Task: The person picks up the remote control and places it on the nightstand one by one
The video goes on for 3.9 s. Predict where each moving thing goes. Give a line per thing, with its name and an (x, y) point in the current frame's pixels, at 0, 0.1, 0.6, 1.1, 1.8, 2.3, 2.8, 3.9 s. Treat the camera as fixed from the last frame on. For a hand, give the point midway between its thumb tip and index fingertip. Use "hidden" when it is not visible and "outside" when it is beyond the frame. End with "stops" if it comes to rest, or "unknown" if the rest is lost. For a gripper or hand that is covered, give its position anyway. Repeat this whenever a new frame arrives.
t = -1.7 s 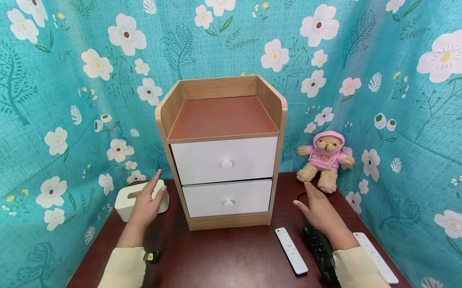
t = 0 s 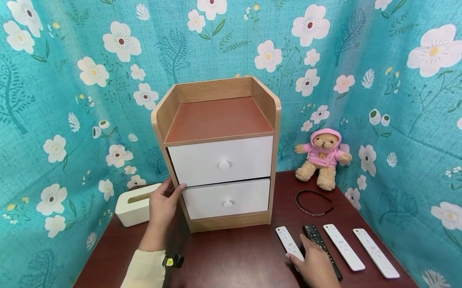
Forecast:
white remote control: (292, 248) (291, 247) (290, 248) (291, 248) (295, 235) (305, 218) (297, 195) (206, 132)
right hand: (299, 247) (298, 249) (299, 258) (298, 260) (304, 245) (316, 227) (309, 203) (213, 137)

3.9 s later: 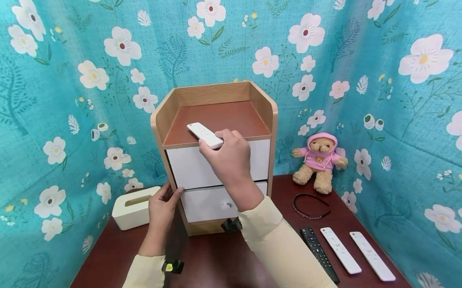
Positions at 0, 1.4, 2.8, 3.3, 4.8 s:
white remote control: (205, 134) (182, 133) stops
right hand: (212, 139) (187, 145) (285, 210) (315, 230) (324, 259)

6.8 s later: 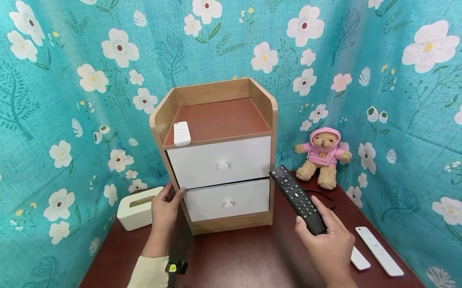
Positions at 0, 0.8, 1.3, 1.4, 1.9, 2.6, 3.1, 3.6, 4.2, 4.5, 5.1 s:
black remote control: (298, 200) (233, 136) (209, 121) (208, 123) (202, 128) stops
white remote control: (359, 258) (359, 258) (359, 258) (359, 258) (359, 258) (359, 258) (359, 258) (359, 258) (359, 258) (359, 258) (348, 242)
right hand: (311, 207) (243, 138) (215, 122) (213, 124) (207, 131) (214, 139) (243, 165) (278, 191) (334, 226) (349, 237) (353, 247)

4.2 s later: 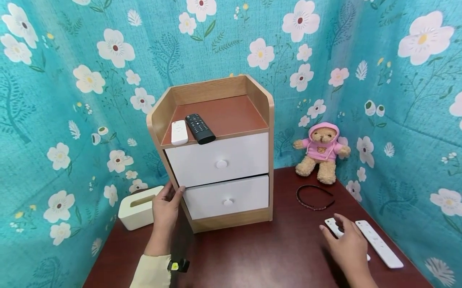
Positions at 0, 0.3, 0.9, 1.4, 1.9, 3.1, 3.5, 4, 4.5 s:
white remote control: (336, 229) (336, 229) (344, 236) (343, 236) (339, 226) (245, 129) (224, 118) (219, 118) (222, 122)
right hand: (333, 221) (348, 232) (352, 241) (352, 242) (347, 232) (255, 130) (230, 117) (223, 116) (247, 131)

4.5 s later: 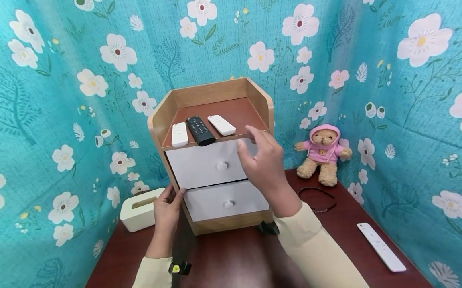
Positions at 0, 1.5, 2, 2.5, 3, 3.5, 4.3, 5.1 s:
white remote control: (381, 246) (381, 246) (374, 240) (375, 242) (369, 237) (350, 198) (285, 126) (240, 114)
right hand: (245, 133) (372, 226) (388, 248) (388, 256) (384, 246) (365, 200) (298, 128) (248, 115)

